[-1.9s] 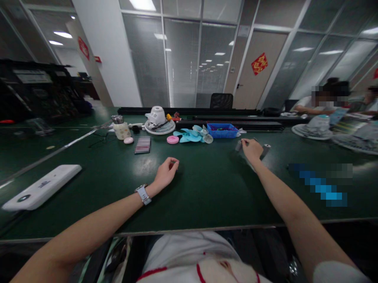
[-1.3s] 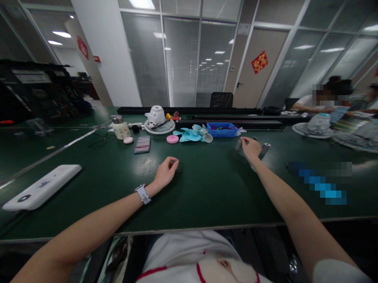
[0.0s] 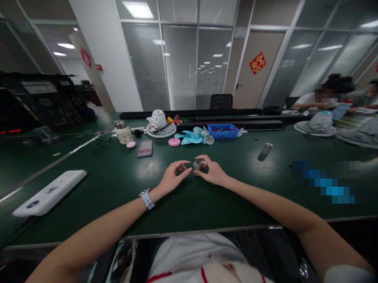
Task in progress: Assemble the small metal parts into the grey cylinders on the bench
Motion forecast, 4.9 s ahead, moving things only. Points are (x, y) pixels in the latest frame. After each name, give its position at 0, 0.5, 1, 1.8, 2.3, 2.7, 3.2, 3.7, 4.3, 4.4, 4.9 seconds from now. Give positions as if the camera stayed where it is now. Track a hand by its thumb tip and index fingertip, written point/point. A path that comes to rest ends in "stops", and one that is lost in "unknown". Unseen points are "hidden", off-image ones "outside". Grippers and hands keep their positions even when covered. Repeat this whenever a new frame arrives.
grey metal cylinder: (197, 166) (194, 172) (227, 144) (244, 146) (244, 146) (244, 146) (244, 146) (244, 146) (246, 146) (246, 146) (234, 146)
small dark metal part: hidden (193, 166) (187, 173) (185, 175) (201, 163) (245, 138) (244, 140) hidden hidden hidden hidden
left hand: (189, 170)/(190, 164) (191, 166)/(192, 165) (187, 174)/(187, 172) (175, 164)/(174, 166) (175, 165)/(173, 167) (178, 163)/(175, 165) (179, 164)/(176, 165) (180, 164)/(177, 165) stops
right hand: (196, 172)/(196, 158) (191, 181)/(189, 161) (223, 147)/(230, 136) (199, 170)/(192, 160) (209, 162)/(201, 162) (249, 140)/(244, 137) (248, 141)/(243, 139) (244, 143)/(245, 138) (242, 146)/(247, 142) (242, 146)/(247, 142) (228, 147)/(235, 140)

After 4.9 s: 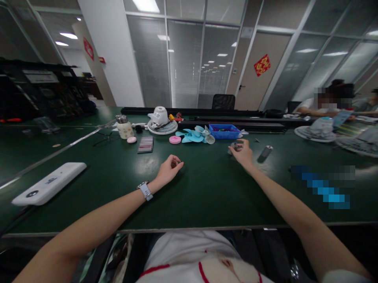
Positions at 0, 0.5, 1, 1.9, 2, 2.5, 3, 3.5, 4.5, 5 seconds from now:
grey metal cylinder: (236, 147) (195, 174) (194, 175) (245, 150) (249, 149) (249, 149) (249, 149) (249, 149) (221, 149) (194, 173)
small dark metal part: hidden (196, 170) (189, 171) (188, 174) (188, 174) (188, 175) (249, 141) hidden hidden hidden
left hand: (183, 163)/(180, 162) (195, 172)/(196, 170) (189, 171)/(190, 171) (176, 163)/(180, 166) (175, 163)/(180, 166) (176, 163)/(179, 167) (176, 164)/(180, 167) (177, 164)/(181, 168) (183, 165)/(186, 164) (195, 168)/(195, 167)
right hand: (229, 148)/(237, 141) (192, 183)/(193, 164) (192, 181)/(194, 162) (240, 146)/(248, 138) (226, 149)/(229, 140) (197, 174)/(187, 175) (253, 141)/(248, 139) (252, 143)/(249, 141) (219, 150)/(222, 143) (191, 179)/(190, 162)

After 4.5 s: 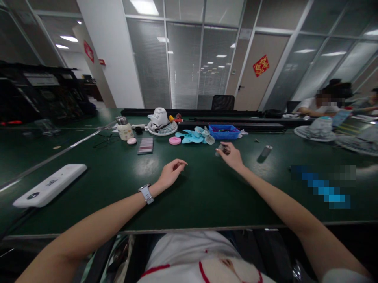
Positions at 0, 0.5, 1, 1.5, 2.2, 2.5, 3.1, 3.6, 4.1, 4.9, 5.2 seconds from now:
grey metal cylinder: (220, 149) (194, 173) (199, 167) (243, 146) stops
small dark metal part: hidden hidden (188, 173) (187, 173) (188, 174) (189, 175) (246, 141) hidden hidden hidden hidden
left hand: (183, 166)/(186, 165) (195, 169)/(195, 168) (188, 171)/(188, 172) (180, 164)/(184, 165) (176, 165)/(181, 168) (177, 165)/(181, 169) (178, 165)/(182, 169) stops
right hand: (218, 151)/(222, 144) (191, 180)/(190, 163) (197, 170)/(199, 155) (239, 146)/(246, 140) (190, 181)/(183, 177) (195, 174)/(188, 175) (250, 143)/(246, 141) (248, 143)/(245, 139) (246, 143)/(244, 140) (241, 147)/(245, 140) (238, 148)/(246, 142)

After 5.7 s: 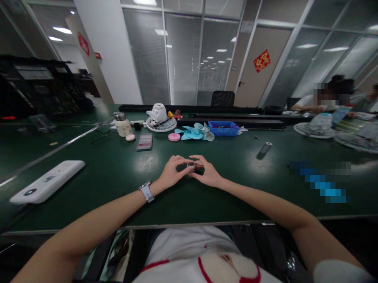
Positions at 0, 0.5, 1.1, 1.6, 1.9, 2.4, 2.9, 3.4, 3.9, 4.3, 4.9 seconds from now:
grey metal cylinder: (191, 167) (191, 169) (236, 142) (241, 143) (243, 144) (243, 144) (243, 144) (243, 144) (243, 144) (244, 143) (207, 153)
small dark metal part: hidden (187, 158) (186, 170) (186, 170) (186, 170) (195, 167) (244, 134) hidden hidden hidden hidden
left hand: (192, 167)/(193, 162) (187, 159)/(187, 159) (185, 162)/(185, 162) (182, 161)/(183, 162) (182, 161)/(182, 162) (182, 161)/(183, 163) (182, 161)/(183, 163) (182, 161)/(183, 163) (182, 162)/(183, 163) (183, 162)/(183, 163) (186, 161)/(186, 157)
right hand: (190, 175)/(190, 157) (190, 177)/(189, 160) (231, 144)/(237, 137) (233, 143)/(241, 134) (195, 173)/(187, 166) (196, 169)/(194, 169) (244, 135)/(244, 135) (248, 137)/(248, 137) (245, 138)/(246, 139) (240, 145)/(247, 139) (206, 157)/(207, 143)

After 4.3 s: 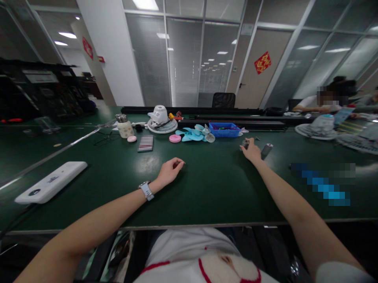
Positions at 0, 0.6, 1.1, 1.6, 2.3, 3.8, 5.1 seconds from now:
grey metal cylinder: (245, 145) (207, 154) (192, 172) (194, 169) (243, 145) stops
small dark metal part: hidden hidden hidden (187, 171) (186, 171) (244, 138) hidden
left hand: (183, 163)/(184, 164) (186, 162)/(187, 158) (193, 167)/(193, 166) (187, 170)/(188, 172) (182, 163)/(183, 165) (180, 160)/(179, 160) (180, 160)/(179, 160)
right hand: (241, 146)/(247, 140) (206, 158)/(207, 144) (190, 180)/(189, 157) (194, 176)/(194, 154) (240, 145)/(245, 138) (246, 140)/(243, 136) (238, 145)/(246, 137)

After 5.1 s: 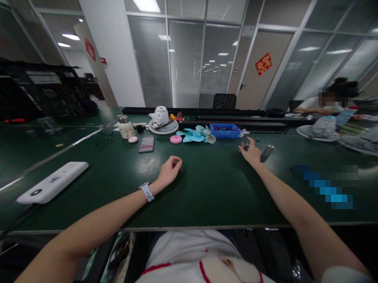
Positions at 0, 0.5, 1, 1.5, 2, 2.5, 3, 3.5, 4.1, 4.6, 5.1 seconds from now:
grey metal cylinder: (245, 147) (193, 172) (196, 169) (246, 147) (245, 148) (245, 148) (245, 148) (245, 148) (245, 146) (194, 169) (198, 167)
small dark metal part: hidden (195, 168) (189, 170) (184, 171) (200, 158) (214, 146) hidden hidden hidden (196, 165) (187, 166)
left hand: (181, 161)/(180, 161) (193, 169)/(195, 167) unknown
right hand: (239, 147)/(247, 138) (189, 179)/(190, 158) (193, 175)/(195, 154) (243, 146)/(250, 139) (191, 176)/(183, 169) (218, 150)/(212, 147) (248, 142)/(246, 139) (247, 143)/(246, 140) (239, 147)/(242, 141) (191, 176)/(189, 156) (196, 172)/(197, 150)

